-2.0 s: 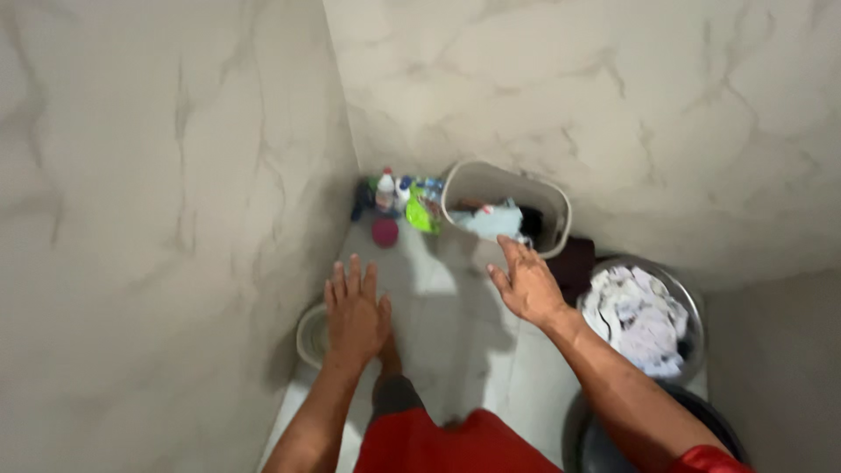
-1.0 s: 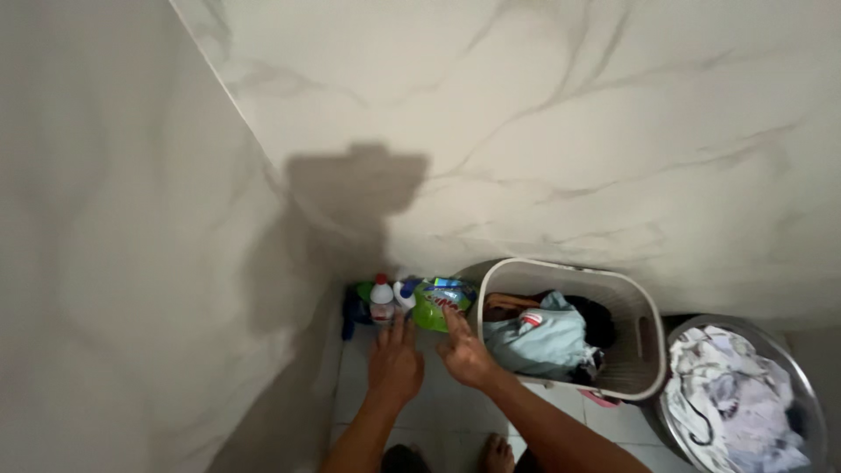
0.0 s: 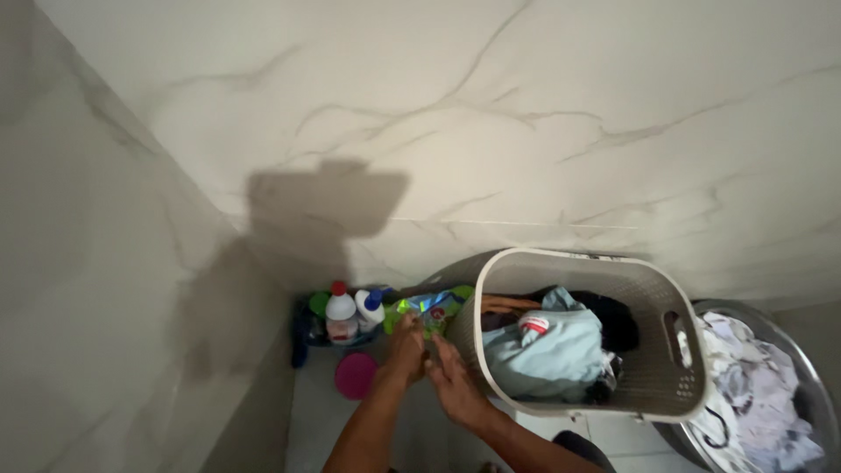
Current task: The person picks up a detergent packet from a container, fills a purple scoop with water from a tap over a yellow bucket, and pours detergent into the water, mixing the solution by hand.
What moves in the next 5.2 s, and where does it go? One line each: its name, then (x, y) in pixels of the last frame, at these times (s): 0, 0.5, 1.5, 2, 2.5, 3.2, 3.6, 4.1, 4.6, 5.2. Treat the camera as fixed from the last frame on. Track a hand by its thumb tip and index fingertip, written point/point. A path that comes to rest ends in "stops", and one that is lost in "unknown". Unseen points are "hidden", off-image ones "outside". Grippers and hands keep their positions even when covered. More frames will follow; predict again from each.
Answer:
green Wings detergent packet: (428, 313) (417, 339) outside hidden hidden hidden hidden hidden hidden hidden
left hand: (425, 352)/(420, 316) (416, 388)/(401, 347) outside outside unknown
right hand: (430, 363)/(434, 335) (435, 441)/(436, 404) outside unknown

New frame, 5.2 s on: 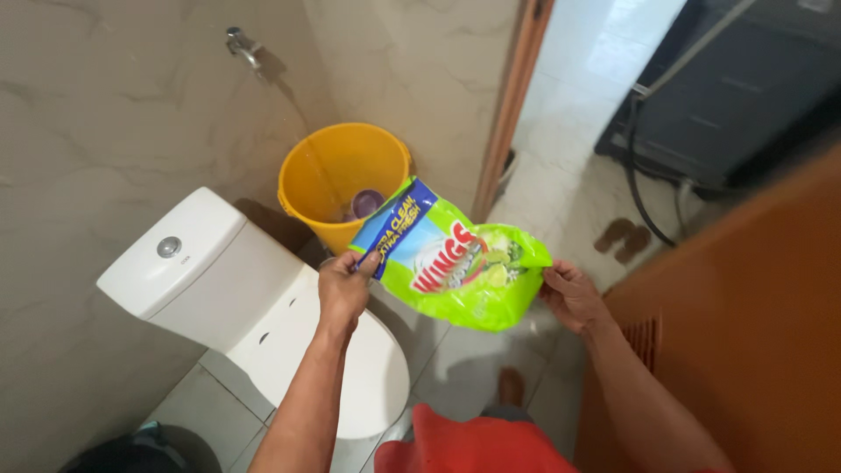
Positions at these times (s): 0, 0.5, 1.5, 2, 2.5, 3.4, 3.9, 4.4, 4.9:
green Wings detergent packet: (449, 259) (395, 200) (266, 181) (280, 168) (323, 207) (321, 200) (306, 194) (308, 178) (330, 187)
purple plastic scoop: (368, 204) (368, 204) (368, 204) (368, 204) (368, 204) (371, 209) (352, 197) (291, 154) (286, 157)
left hand: (378, 254)/(377, 262) (346, 223)/(347, 232) (249, 206)/(244, 216) (289, 188)/(282, 195) (327, 222)/(321, 224) (325, 209)/(318, 222) (320, 202)/(306, 210) (283, 164)/(294, 191) (283, 172)/(290, 188)
right hand: (546, 265)/(537, 263) (491, 194)/(483, 189) (353, 158)/(351, 163) (351, 160)/(350, 162) (364, 192)/(362, 192) (379, 198)/(373, 192) (357, 181)/(353, 179) (306, 143)/(301, 144) (297, 133)/(292, 126)

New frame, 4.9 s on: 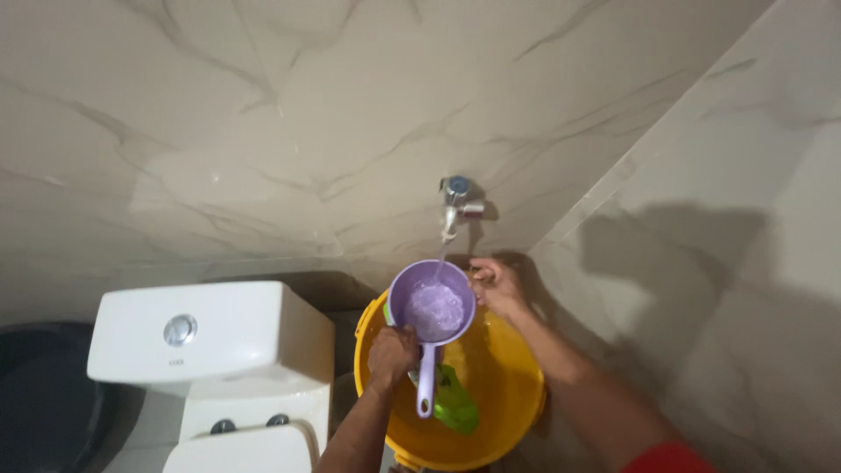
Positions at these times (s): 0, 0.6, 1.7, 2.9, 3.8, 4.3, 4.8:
green Wings detergent packet: (448, 394) (437, 383) (320, 447) outside outside (331, 437) (328, 436)
purple plastic scoop: (432, 304) (427, 286) (452, 277) (455, 272) (454, 273) (461, 295) (460, 292)
left hand: (412, 326)/(407, 340) (417, 312)/(419, 346) outside/(293, 460) outside outside outside outside
right hand: (469, 283)/(471, 263) (436, 359)/(436, 342) (461, 319)/(471, 317) (468, 316)/(476, 315) (466, 319)/(475, 316) (472, 330)/(481, 327) (468, 326)/(478, 324)

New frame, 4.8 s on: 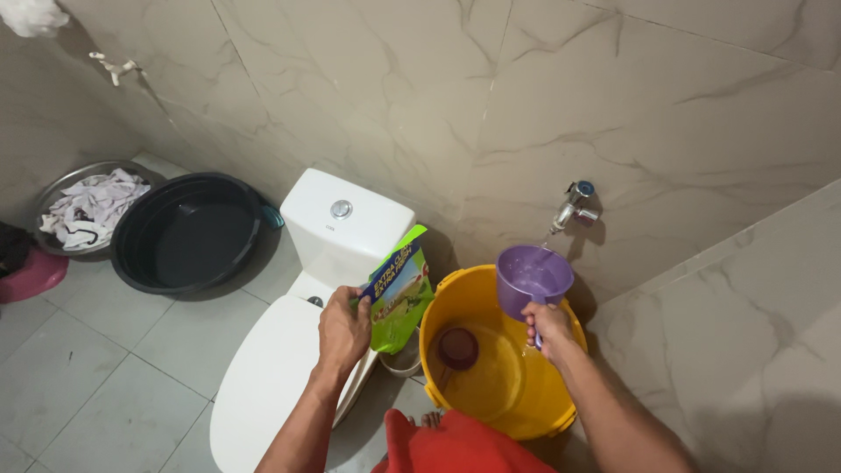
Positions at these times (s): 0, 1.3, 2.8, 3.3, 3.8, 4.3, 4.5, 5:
green Wings detergent packet: (398, 292) (398, 281) (380, 300) (322, 328) (299, 360) (325, 335) (342, 328) (332, 310)
purple plastic scoop: (534, 280) (527, 276) (540, 282) (540, 270) (548, 261) (556, 271) (551, 273) (540, 264)
left hand: (365, 296)/(359, 294) (365, 285)/(360, 283) (341, 305)/(336, 305) (279, 353)/(268, 351) (267, 400)/(260, 402) (297, 372)/(288, 371) (310, 358)/(302, 356) (302, 336)/(297, 336)
right hand: (524, 310)/(533, 313) (521, 321)/(524, 321) (537, 329)/(537, 332) (533, 319)/(535, 322) (540, 308)/(541, 311) (547, 317)/(547, 320) (544, 321)/(544, 324) (536, 316)/(535, 318)

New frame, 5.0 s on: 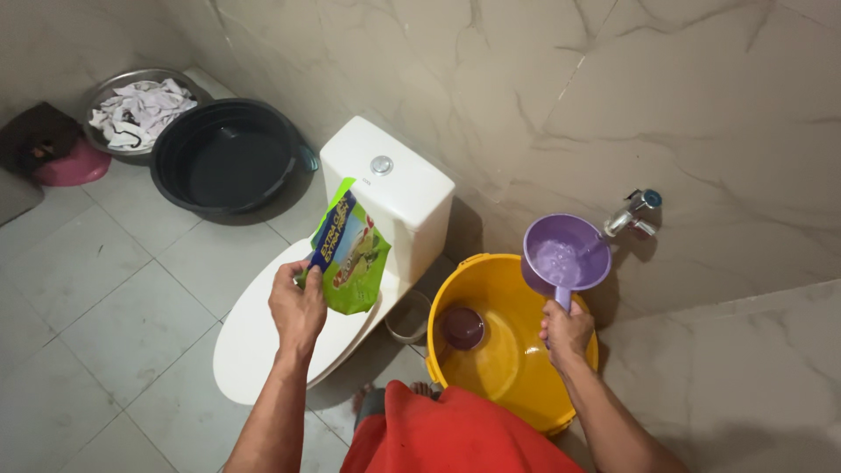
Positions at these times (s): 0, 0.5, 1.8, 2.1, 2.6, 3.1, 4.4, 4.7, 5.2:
green Wings detergent packet: (348, 251) (300, 250) (123, 379) (111, 378) (94, 363) (158, 310) (275, 287) (263, 300) (247, 299)
purple plastic scoop: (566, 255) (505, 233) (261, 330) (257, 331) (274, 334) stops
left hand: (314, 269)/(308, 268) (263, 269)/(257, 269) (106, 424)/(102, 429) (93, 424)/(90, 428) (76, 417)/(76, 420) (131, 367)/(135, 365) (224, 351)/(188, 344) (233, 344)/(217, 324) (236, 341)/(222, 315)
right hand: (548, 306)/(547, 309) (506, 293)/(506, 293) (315, 356)/(319, 357) (310, 355)/(314, 355) (322, 361)/(326, 358) (315, 324)/(329, 318) (334, 270)/(331, 259) (303, 276)/(295, 265) (278, 275)/(268, 266)

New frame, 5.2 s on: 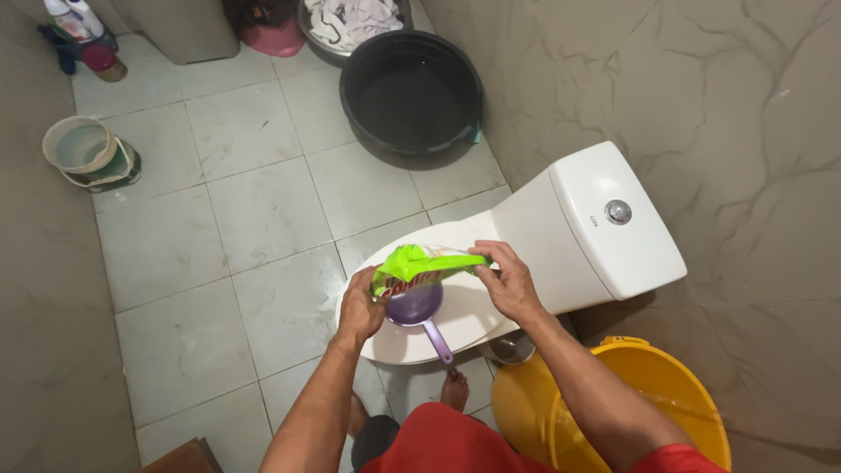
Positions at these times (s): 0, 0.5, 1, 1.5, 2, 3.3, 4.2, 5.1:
green Wings detergent packet: (423, 268) (420, 271) (423, 271) (419, 268) (429, 268) (423, 270) (461, 269) (438, 281)
left hand: (384, 299)/(383, 265) (377, 285)/(375, 273) (387, 286)/(382, 281) (383, 285)/(377, 284) (391, 285)/(390, 278) (400, 281)/(398, 275) (357, 321)/(350, 299) (345, 344)/(341, 329)
right hand: (477, 267)/(471, 251) (474, 268)/(469, 251) (479, 274)/(471, 263) (476, 275)/(468, 264) (464, 282)/(466, 256) (459, 271)/(470, 242) (514, 279)/(522, 272) (483, 292)/(491, 282)

